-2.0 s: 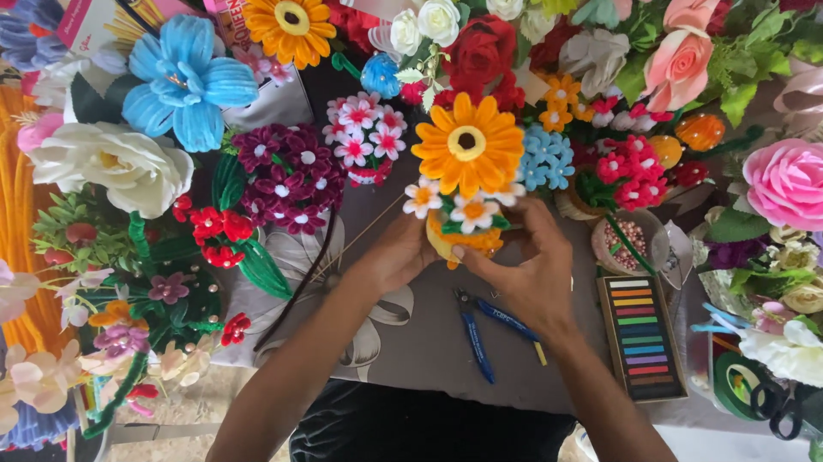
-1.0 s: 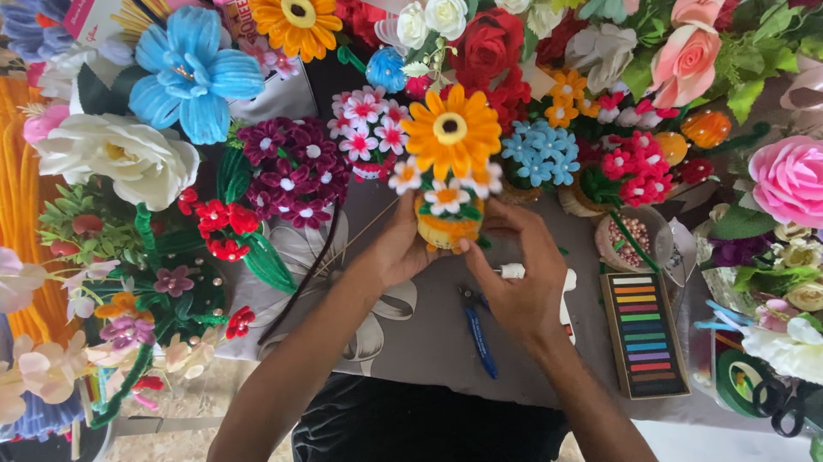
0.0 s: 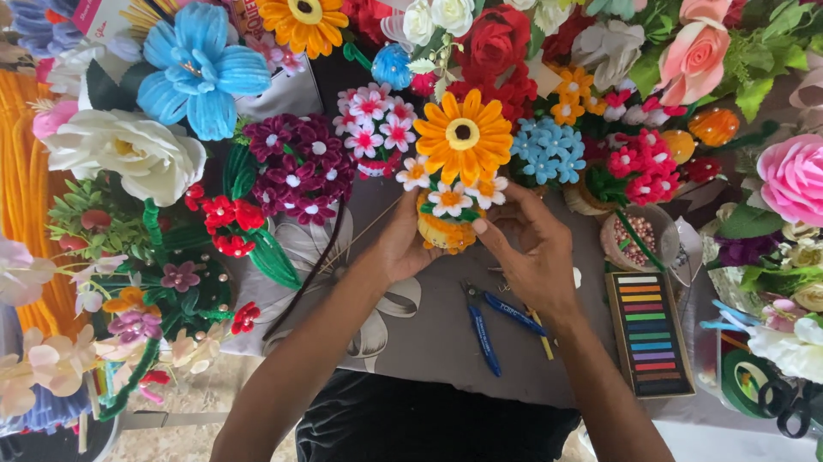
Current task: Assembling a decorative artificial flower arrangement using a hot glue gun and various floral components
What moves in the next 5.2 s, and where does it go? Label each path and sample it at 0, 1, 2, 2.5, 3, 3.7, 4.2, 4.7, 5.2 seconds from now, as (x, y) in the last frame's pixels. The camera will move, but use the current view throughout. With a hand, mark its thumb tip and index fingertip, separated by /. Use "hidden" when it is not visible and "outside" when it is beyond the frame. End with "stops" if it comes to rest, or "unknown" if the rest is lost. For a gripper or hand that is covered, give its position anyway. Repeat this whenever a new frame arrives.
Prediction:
left hand: (413, 174)/(459, 197) (415, 175)/(459, 192) (410, 173)/(455, 183) (411, 172)/(456, 180) (408, 172)/(452, 176) (398, 179)/(449, 181) (411, 184)/(453, 187) (415, 184)/(456, 191) (426, 181)/(461, 191)
right hand: (483, 222)/(498, 175) (479, 223)/(494, 177) (457, 228)/(466, 218) (450, 219)/(455, 218) (453, 217)/(458, 226) (500, 213)/(504, 201) (488, 200)/(491, 183) (489, 209)/(487, 196) (488, 205)/(479, 188)

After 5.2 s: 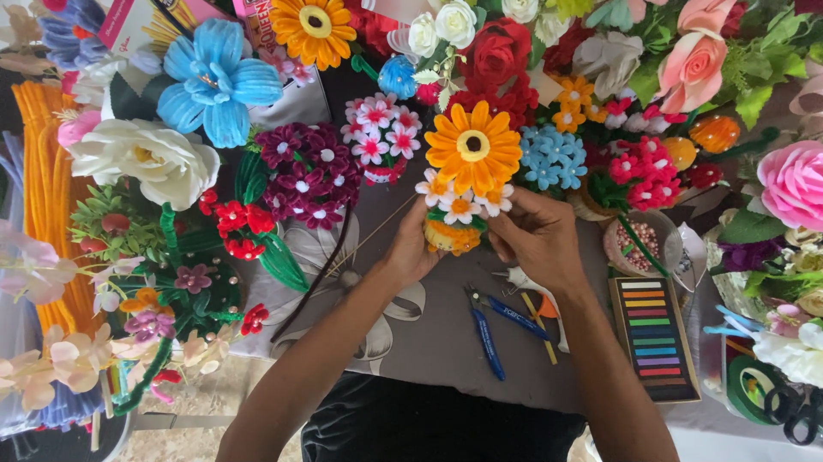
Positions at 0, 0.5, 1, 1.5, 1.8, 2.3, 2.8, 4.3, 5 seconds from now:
small potted arrangement with orange daisy and white flowers: (465, 176) (461, 179) (460, 185) (471, 196) (481, 199) (431, 224) stops
green pipe-cleaner leaf: hidden hidden hidden hidden hidden hidden hidden (523, 250) (491, 256)
left hand: (430, 187)/(465, 196) (419, 182)/(457, 190) (419, 183)/(452, 181) (425, 180)/(435, 164) (392, 198)/(424, 192) (426, 279)/(402, 238) (424, 273)/(401, 238) (465, 322)/(462, 292) (471, 288)/(479, 288)
right hand: (491, 210)/(482, 193) (513, 223)/(507, 200) (437, 261)/(485, 197) (435, 251)/(488, 197) (438, 255)/(487, 203) (419, 269)/(447, 238) (417, 276)/(451, 238) (516, 269)/(511, 272) (473, 293)/(477, 282)

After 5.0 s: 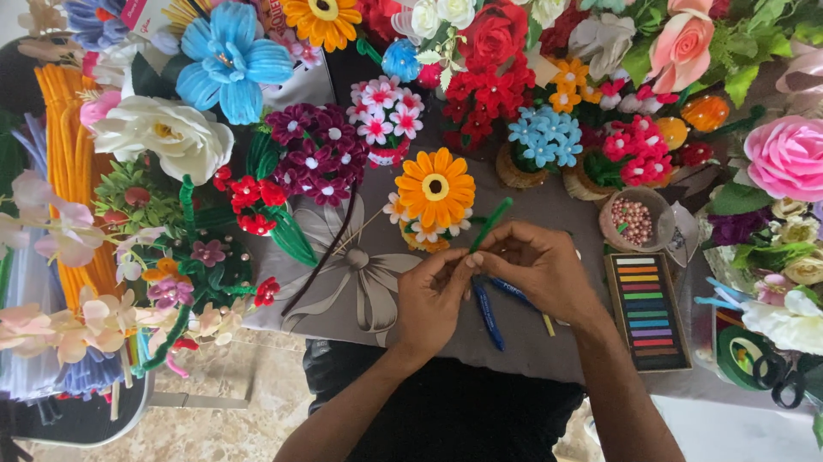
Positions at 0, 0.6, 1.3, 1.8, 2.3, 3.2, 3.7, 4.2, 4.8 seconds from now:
green pipe-cleaner leaf: (490, 225) (504, 179) (495, 160) (472, 164) (471, 178) hidden hidden hidden hidden
left hand: (472, 255)/(479, 255) (441, 276)/(440, 269) (428, 262)/(380, 225) (436, 256)/(393, 210) (442, 251)/(401, 209) (447, 249)/(421, 199) (449, 251)/(431, 208) stops
right hand: (473, 259)/(477, 249) (484, 198)/(486, 200) (482, 175)/(476, 173) (454, 189)/(451, 187) (449, 206)/(447, 197) (453, 208)/(447, 195) (457, 199)/(452, 193) (463, 204)/(460, 200) (462, 206)/(460, 201)

